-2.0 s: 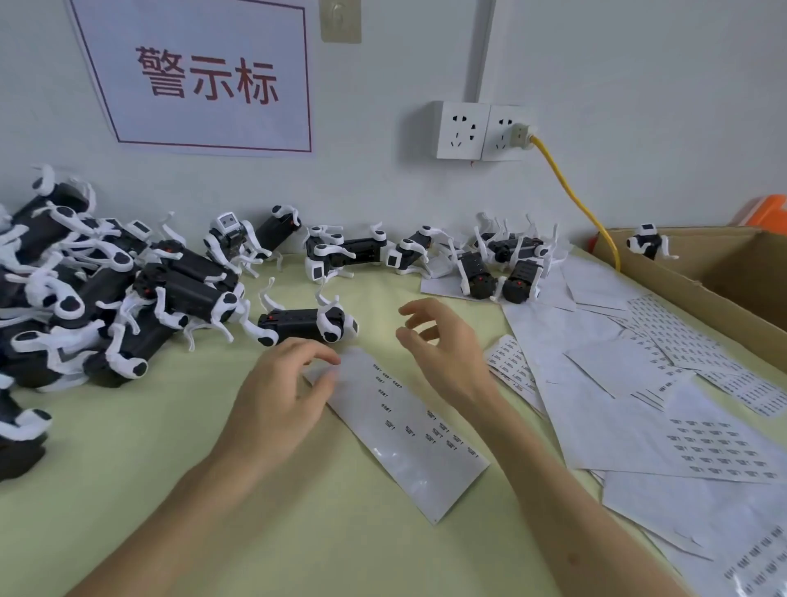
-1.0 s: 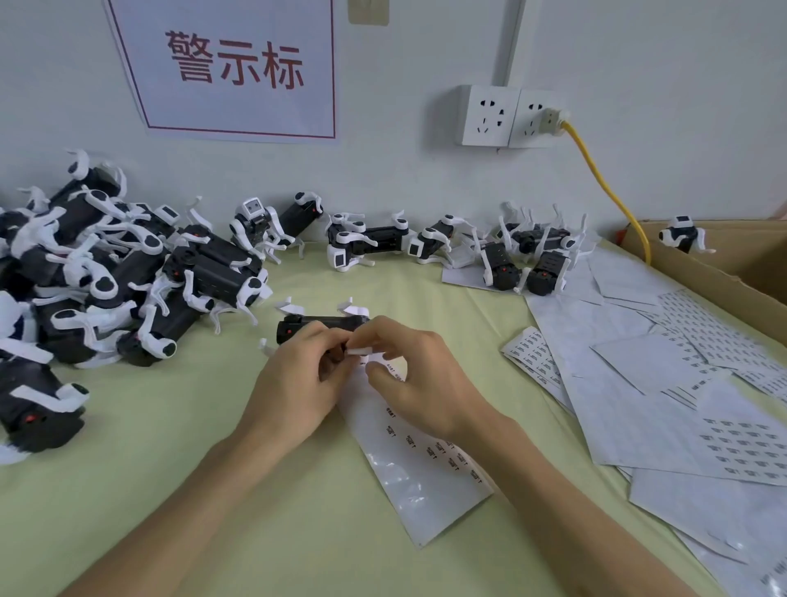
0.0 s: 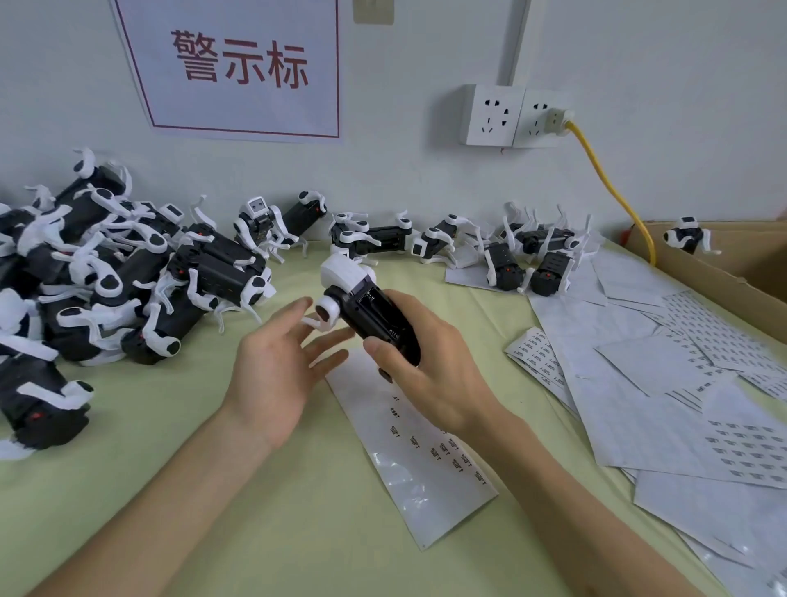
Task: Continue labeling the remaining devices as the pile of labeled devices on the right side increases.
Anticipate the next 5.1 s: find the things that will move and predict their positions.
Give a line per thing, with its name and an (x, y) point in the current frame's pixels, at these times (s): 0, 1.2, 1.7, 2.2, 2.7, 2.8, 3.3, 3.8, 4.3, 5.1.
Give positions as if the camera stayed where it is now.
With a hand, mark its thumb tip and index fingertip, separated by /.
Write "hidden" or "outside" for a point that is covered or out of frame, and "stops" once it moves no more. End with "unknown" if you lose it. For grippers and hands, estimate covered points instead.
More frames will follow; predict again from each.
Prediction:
black and white robot dog toy: (371, 314) (364, 326) (347, 313) (368, 319) (395, 332) (388, 325) (345, 292) (378, 288) (315, 346) (309, 335)
white sticker sheet: (412, 446) (412, 446) (412, 446) (412, 446) (412, 446) (412, 446) (412, 446) (412, 446) (412, 446) (427, 403)
left hand: (316, 304)/(322, 316) (343, 315)/(356, 312) (325, 300)/(338, 308) (355, 324)/(362, 308) (392, 361)/(387, 300) (384, 345)/(377, 289) (318, 294)/(336, 314) (286, 270)/(377, 306) (339, 319)/(348, 330) (332, 314)/(352, 322)
right hand: (370, 339)/(368, 303) (371, 344)/(356, 288) (387, 322)/(374, 307) (384, 320)/(369, 278) (371, 361)/(375, 313) (368, 357)/(369, 308) (389, 305)/(395, 266) (439, 271)/(408, 266) (389, 344)/(385, 305) (418, 331)/(410, 311)

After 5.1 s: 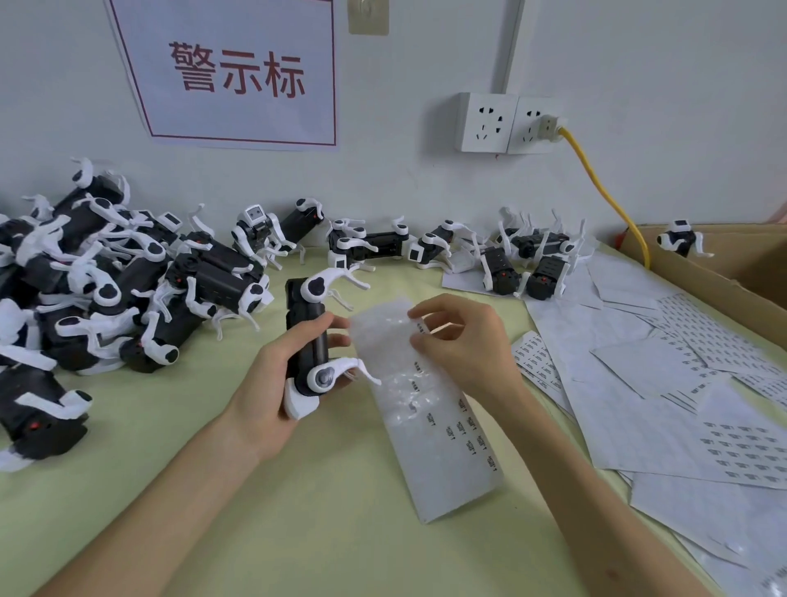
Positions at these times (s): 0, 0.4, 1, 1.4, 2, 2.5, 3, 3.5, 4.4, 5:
black and white robot dog toy: (307, 342) (347, 390) (331, 363) (331, 366) (340, 376) (345, 378) (356, 395) (348, 384) (293, 332) (320, 348)
white sticker sheet: (424, 409) (429, 396) (403, 362) (409, 371) (412, 380) (413, 382) (436, 406) (428, 393) (429, 400) (429, 400)
left hand: (330, 321)/(350, 329) (380, 386)/(415, 364) (360, 345)/(393, 326) (360, 347)/(395, 325) (372, 372)/(404, 350) (378, 374)/(407, 353) (384, 390)/(419, 378) (374, 371)/(411, 356) (308, 307)/(339, 306) (340, 327)/(373, 327)
right hand: (416, 337)/(407, 317) (410, 312)/(414, 305) (414, 321)/(404, 307) (411, 323)/(405, 307) (420, 320)/(409, 320) (415, 323)/(410, 313) (428, 311)/(423, 305) (416, 323)/(415, 327) (421, 322)/(420, 286) (400, 326)/(404, 314)

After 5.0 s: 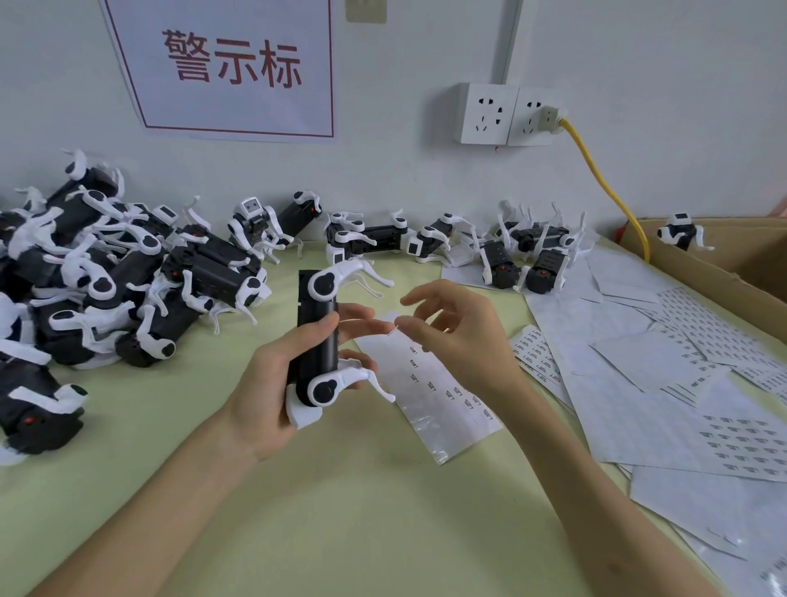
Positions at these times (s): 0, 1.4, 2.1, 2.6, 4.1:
black and white robot dog toy: (317, 341) (347, 353) (354, 357) (355, 359) (348, 366)
left hand: (337, 320)/(372, 319) (322, 301)/(382, 326) (336, 311)/(390, 311) (339, 315)/(387, 312) (342, 308)/(402, 314)
right hand: (399, 319)/(402, 307) (384, 321)/(385, 332) (380, 325)/(381, 336) (380, 328)/(381, 338) (372, 343)/(385, 361)

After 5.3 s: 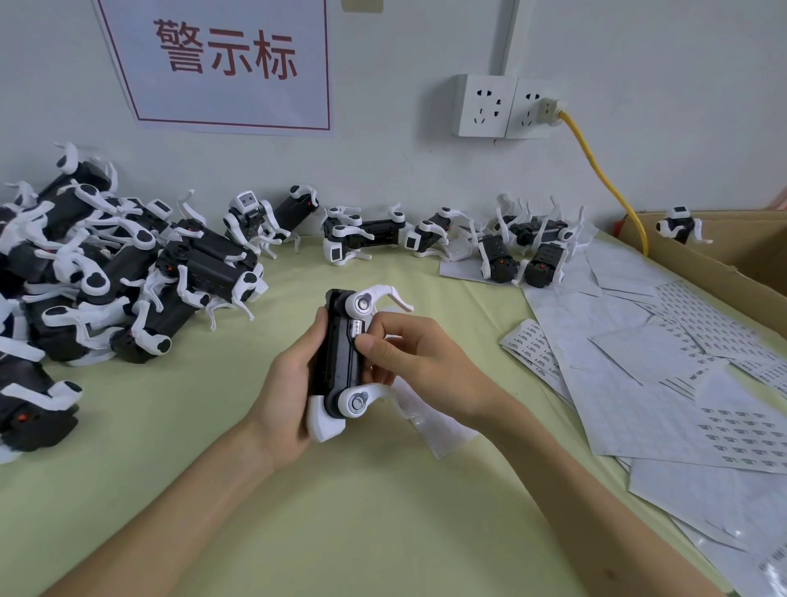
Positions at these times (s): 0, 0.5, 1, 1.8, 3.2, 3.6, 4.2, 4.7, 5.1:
black and white robot dog toy: (341, 359) (348, 362) (349, 362) (355, 384) (632, 242) (632, 242) (625, 240) (621, 239) (610, 252)
left hand: (327, 305)/(386, 321) (336, 308)/(392, 315) (342, 303)/(392, 313) (377, 318)/(394, 369) (323, 323)/(352, 345) (338, 336)/(363, 360) (350, 342)/(372, 367) (342, 350)/(362, 376) (345, 346)/(364, 370)
right hand: (360, 341)/(377, 367) (365, 338)/(381, 369) (368, 332)/(380, 367) (383, 351)/(357, 311) (460, 282)/(443, 273) (400, 277)/(417, 245) (594, 218)/(579, 215) (642, 249)/(652, 249) (659, 246)/(652, 250)

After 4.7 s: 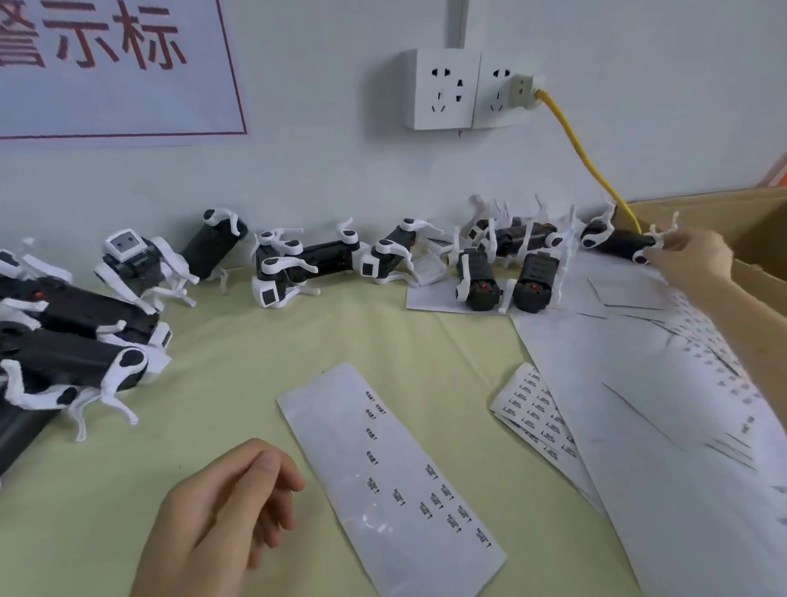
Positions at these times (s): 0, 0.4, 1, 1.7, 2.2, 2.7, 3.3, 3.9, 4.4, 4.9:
black and white robot dog toy: (625, 243) (622, 268) outside hidden hidden hidden hidden hidden hidden hidden
black and white robot dog toy: (310, 263) (310, 263) (310, 263) (310, 263) (310, 263) (303, 282) (335, 372) (292, 503) (289, 508) (290, 494)
left hand: (267, 459)/(294, 511) (271, 453)/(296, 501) (276, 467)/(306, 514) (299, 486)/(327, 513) (296, 479)/(321, 503) (261, 440)/(284, 485) (206, 420)/(284, 453) (254, 479)/(288, 537) (274, 501)/(346, 469) (275, 485)/(318, 432)
right hand: (645, 249)/(656, 247) (675, 251)/(666, 255) outside (457, 257)/(462, 217) (246, 318)/(251, 239) (278, 305)/(274, 267) (405, 349)/(356, 366) (313, 426)/(308, 380) (258, 511)/(287, 376) (282, 452)/(302, 378)

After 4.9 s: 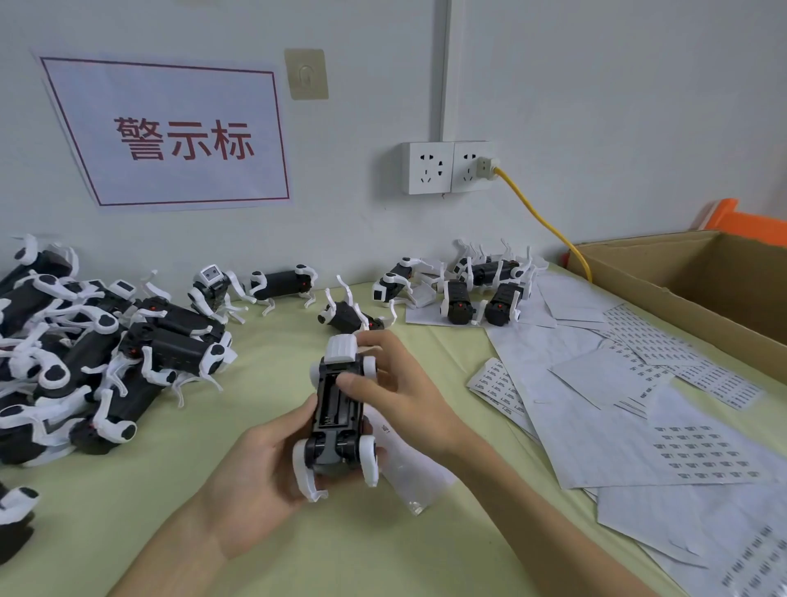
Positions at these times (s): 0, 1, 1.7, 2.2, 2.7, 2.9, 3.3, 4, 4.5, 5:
white sticker sheet: (412, 468) (412, 468) (412, 468) (412, 468) (382, 442) (371, 439) (362, 410) (357, 407) (355, 407) (353, 400)
black and white robot dog toy: (338, 412) (287, 364) (264, 404) (267, 408) (266, 407) (258, 406) (271, 420) stops
left hand: (333, 401)/(353, 381) (288, 370)/(298, 369) (279, 371)/(281, 387) (290, 383)/(305, 391) (289, 380)/(297, 400) (287, 378)/(289, 405) (312, 415)/(331, 391) (304, 416)/(332, 369) (305, 432)/(338, 374) (306, 420)/(334, 367)
right hand: (338, 379)/(344, 347) (387, 376)/(387, 341) (371, 417)/(371, 359) (365, 414)/(385, 392) (371, 414)/(383, 368) (367, 399)/(367, 353) (362, 366)/(363, 330) (351, 371)/(361, 350) (368, 359)/(370, 366) (367, 370)/(362, 355)

